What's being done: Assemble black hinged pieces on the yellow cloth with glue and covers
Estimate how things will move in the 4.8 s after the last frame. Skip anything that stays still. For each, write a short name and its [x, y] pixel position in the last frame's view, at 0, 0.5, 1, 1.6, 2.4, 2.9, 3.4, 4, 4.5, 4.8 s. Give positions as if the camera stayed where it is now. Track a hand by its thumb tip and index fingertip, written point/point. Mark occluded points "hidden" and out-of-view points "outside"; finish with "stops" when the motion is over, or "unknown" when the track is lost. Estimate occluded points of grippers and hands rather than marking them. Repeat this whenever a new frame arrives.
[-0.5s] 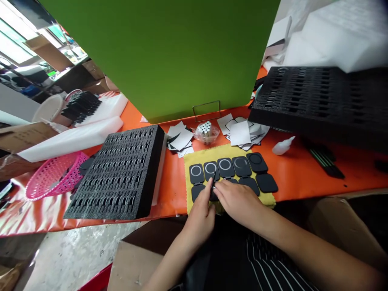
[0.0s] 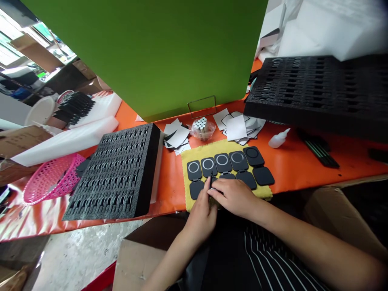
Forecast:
black hinged charger pad: [211, 186] [205, 191] [210, 191] [209, 196] [204, 197] [209, 208] [197, 196] [200, 210] [198, 203] [177, 184]
slim metal hand tool: hidden hidden hidden hidden [213, 195] [227, 210] [221, 213] [221, 222] [218, 220] [215, 196]
left hand: [216, 203]/[210, 179] [210, 196]/[207, 182] [212, 203]/[211, 185] [211, 205]/[208, 185] [207, 197]/[210, 191] [209, 213]/[216, 195] [196, 192]/[198, 187] [201, 215]/[209, 201] [196, 205]/[200, 195] [175, 172]/[172, 162]
right hand: [212, 191]/[216, 195] [211, 190]/[211, 198] [208, 200]/[214, 203] [215, 193]/[213, 199] [214, 192]/[218, 206] [215, 195]/[218, 206] [214, 195]/[210, 205] [209, 196]/[210, 208] [210, 193]/[211, 203] [207, 196]/[205, 198]

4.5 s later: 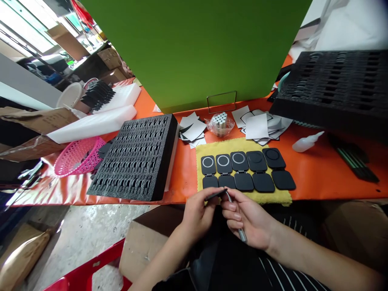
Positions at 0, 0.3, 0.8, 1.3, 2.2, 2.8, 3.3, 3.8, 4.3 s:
black hinged charger pad: [216, 196] [191, 175] stops
black hinged charger pad: [209, 175] [209, 175] [206, 172] [218, 184] [224, 186] [227, 191] [233, 188] [224, 187] [233, 192]
slim metal hand tool: [236, 216] [233, 191] [233, 178] [233, 164] hidden hidden hidden [234, 182] [249, 192]
left hand: [213, 198]/[218, 188] [190, 163]/[187, 154] [194, 186]/[189, 172] [220, 189]/[220, 175] [229, 203]/[222, 173] [233, 196]/[233, 185] [233, 205]/[238, 195] [229, 188]/[229, 183] [227, 202]/[238, 183]
right hand: [228, 188]/[228, 198] [224, 190]/[221, 192] [213, 186]/[202, 178] [232, 169]/[226, 161] [231, 191]/[232, 196] [237, 183]/[233, 192] [232, 197]/[236, 199] [236, 180]/[234, 190] [239, 180]/[243, 192]

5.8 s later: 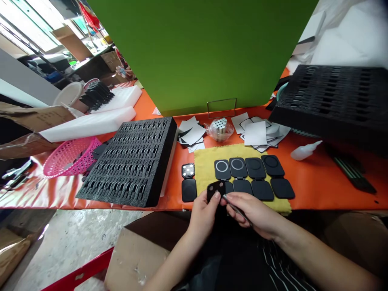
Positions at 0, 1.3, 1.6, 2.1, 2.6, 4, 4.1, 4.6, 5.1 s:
black hinged charger pad: [216, 196] [206, 181] [206, 180] [205, 181] [202, 178] [208, 175] stops
black hinged charger pad: [224, 179] [224, 179] [224, 179] [220, 172] [257, 200] [227, 200] [230, 201] [232, 195] [233, 196]
slim metal hand tool: [238, 210] hidden hidden hidden [274, 175] hidden hidden [238, 205] hidden
left hand: [219, 193]/[222, 197] [201, 174]/[195, 160] [208, 195]/[209, 181] [215, 199]/[212, 179] [217, 198]/[218, 184] [238, 217]/[235, 192] [237, 215]/[231, 187] [241, 213]/[237, 193] [235, 217]/[232, 189]
right hand: [228, 195]/[226, 205] [235, 199]/[221, 181] [230, 189]/[220, 178] [228, 187]/[217, 176] [255, 178]/[249, 171] [236, 201]/[235, 206] [238, 201]/[236, 207] [233, 202]/[237, 211] [240, 195]/[241, 202]

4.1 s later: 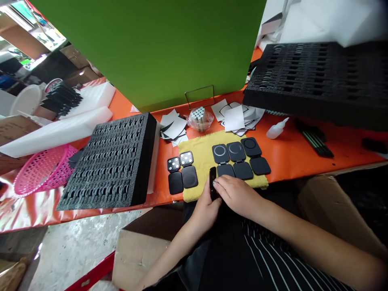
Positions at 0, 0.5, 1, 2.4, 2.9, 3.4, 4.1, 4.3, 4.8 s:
black hinged charger pad: [213, 186] [214, 180] [215, 181] [216, 186] [200, 181] [219, 188] [203, 163] stops
slim metal hand tool: hidden [219, 188] hidden [229, 183] [220, 192] [228, 191] hidden hidden hidden
left hand: [219, 197]/[213, 174] [222, 195]/[218, 177] [218, 199]/[213, 175] [218, 197]/[217, 179] [197, 176]/[203, 173] [217, 197]/[221, 182] [198, 152]/[197, 144] [208, 169]/[209, 158] [207, 177]/[213, 168]
right hand: [217, 185]/[217, 191] [213, 187]/[218, 194] [219, 180]/[221, 186] [221, 172]/[223, 182] [214, 180]/[211, 190] [221, 179]/[220, 186] [235, 177]/[221, 164] [229, 178]/[221, 169] [229, 175]/[219, 165]

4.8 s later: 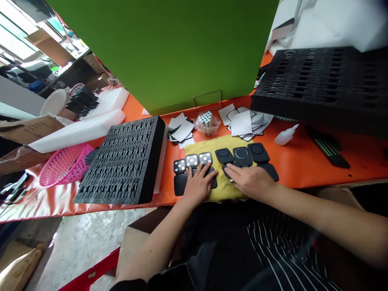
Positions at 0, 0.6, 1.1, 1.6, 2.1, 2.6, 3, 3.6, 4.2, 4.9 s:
black hinged charger pad: [227, 164] [203, 180] [201, 173] [217, 181] [217, 184] [219, 180] [221, 181] [222, 181] [227, 191] [230, 188]
slim metal hand tool: hidden [236, 164] [227, 176] [226, 179] [225, 181] [225, 184] [224, 186] [222, 187] hidden hidden
left hand: [212, 181]/[219, 172] [211, 183]/[215, 180] [207, 173]/[211, 171] [222, 192]/[217, 168] [221, 196]/[218, 173] [224, 195]/[219, 173] [227, 195]/[223, 173] [225, 194]/[218, 171] [232, 198]/[226, 178] [233, 199]/[227, 178]
right hand: [235, 180]/[225, 170] [238, 168]/[231, 163] [229, 178]/[223, 175] [222, 179]/[224, 182] [224, 182]/[224, 186] [218, 189]/[225, 188] [219, 189]/[224, 191] [222, 191]/[224, 193] [234, 174]/[228, 185] [235, 181]/[234, 192]

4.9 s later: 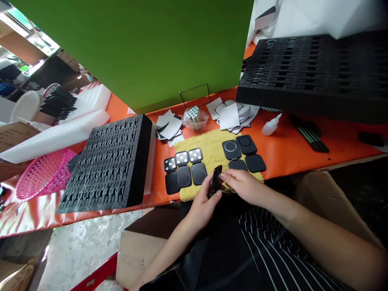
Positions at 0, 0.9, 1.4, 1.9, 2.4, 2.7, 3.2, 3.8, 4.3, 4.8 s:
black hinged charger pad: [215, 183] [215, 183] [221, 186] [216, 181] [219, 178] [208, 178] [220, 183] [211, 160] [210, 158] [206, 160]
black hinged charger pad: [235, 159] [235, 159] [235, 159] [235, 159] [235, 159] [235, 159] [235, 159] [235, 159] [233, 160] [233, 172]
slim metal hand tool: hidden hidden hidden [218, 181] [225, 185] [231, 186] [234, 186] [245, 162] [251, 164] [257, 166]
left hand: [221, 193]/[216, 173] [217, 186]/[219, 173] [221, 194]/[223, 176] [219, 189]/[217, 170] [224, 192]/[226, 177] [209, 175]/[212, 175] [221, 187]/[225, 173] [210, 154]/[202, 142] [225, 176]/[227, 163] [243, 187]/[243, 165]
right hand: [222, 175]/[223, 186] [219, 175]/[223, 187] [224, 174]/[229, 184] [219, 182]/[220, 188] [216, 184]/[224, 192] [224, 174]/[220, 184] [227, 172]/[231, 185] [245, 150]/[239, 159] [242, 172]/[233, 163] [241, 165]/[237, 163]

